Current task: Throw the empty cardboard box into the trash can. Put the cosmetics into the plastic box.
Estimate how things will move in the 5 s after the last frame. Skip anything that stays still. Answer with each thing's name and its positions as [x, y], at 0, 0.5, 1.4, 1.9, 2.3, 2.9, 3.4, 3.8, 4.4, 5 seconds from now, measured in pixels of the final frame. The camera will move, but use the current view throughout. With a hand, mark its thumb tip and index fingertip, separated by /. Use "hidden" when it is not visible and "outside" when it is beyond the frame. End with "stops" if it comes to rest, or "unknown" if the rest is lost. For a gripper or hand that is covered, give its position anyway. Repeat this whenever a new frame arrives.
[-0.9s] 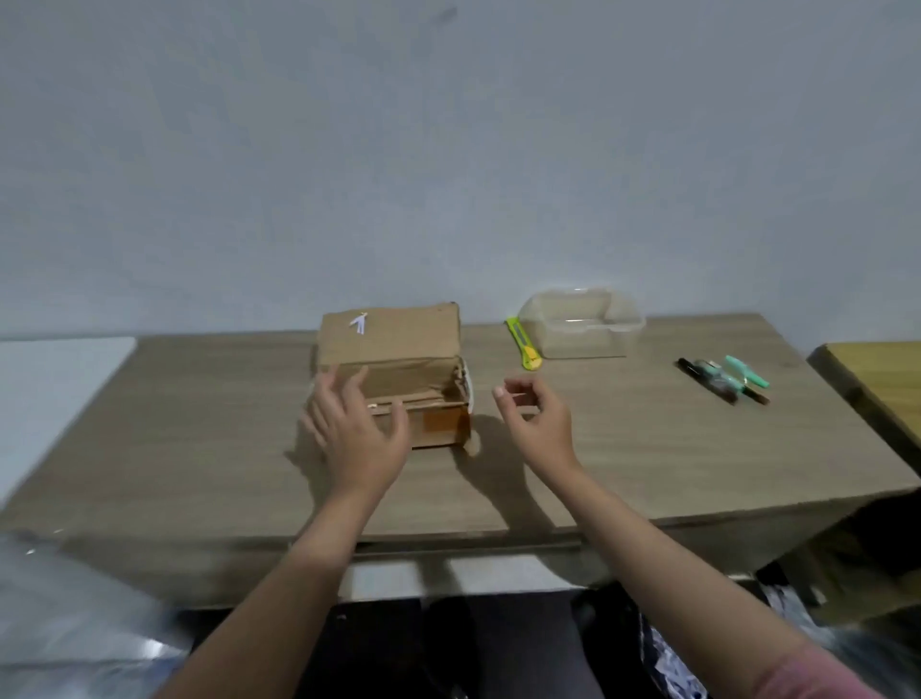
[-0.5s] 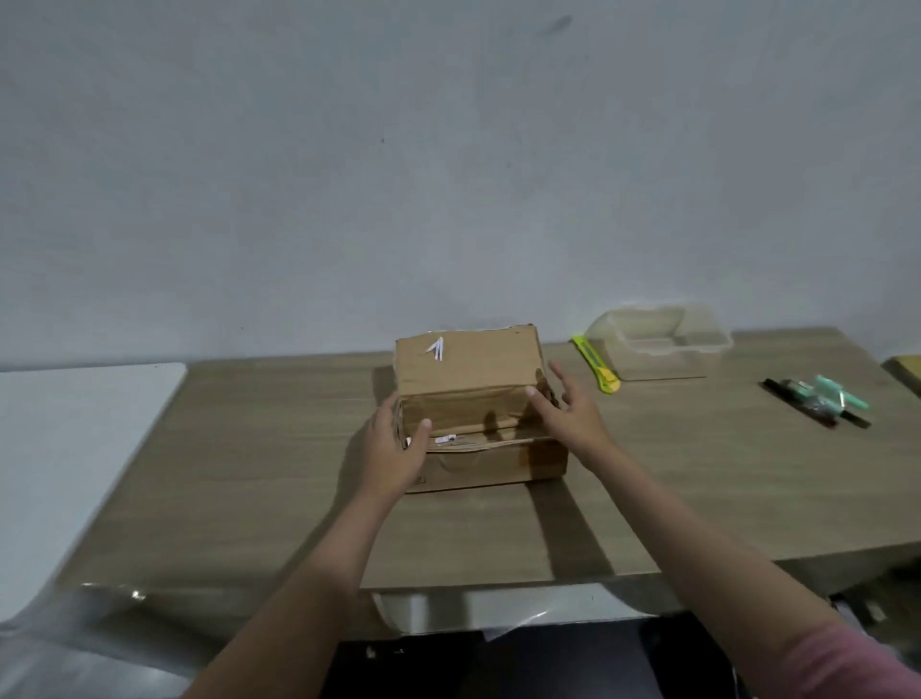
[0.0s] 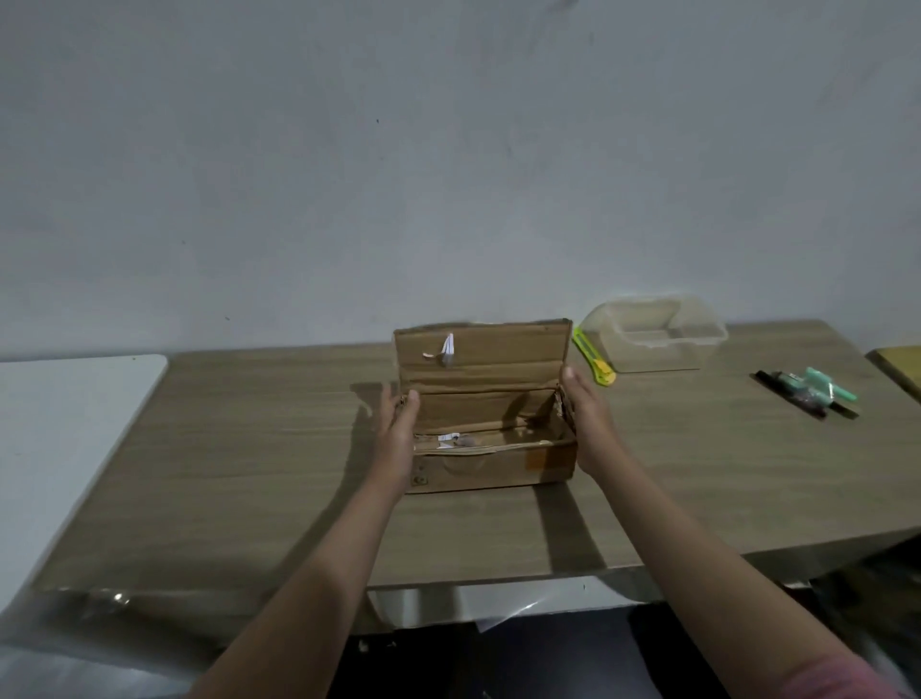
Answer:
brown cardboard box: [486, 422] [577, 440] outside [793, 669] [749, 661] [759, 663] [759, 663] [759, 663] hidden hidden
bunch of green and dark cosmetics tubes: [806, 392] [806, 392] [806, 392] [806, 392] [806, 392] [806, 392] [806, 392] [795, 389] [774, 347] [648, 331]
left hand: [419, 386]/[394, 380] [518, 416]/[506, 387] outside/[909, 619] [806, 677]/[790, 649] [776, 667]/[758, 645] [846, 615]/[835, 603] [732, 411]/[694, 390] [664, 347]/[617, 324] [656, 343]/[613, 327] [665, 340]/[619, 320]
right hand: [554, 367]/[551, 365] [658, 427]/[639, 406] outside [909, 669]/[917, 635] [847, 657]/[856, 622] outside/[917, 584] [853, 424]/[865, 403] [784, 399]/[790, 373] [767, 355]/[763, 334] [650, 338]/[632, 322]

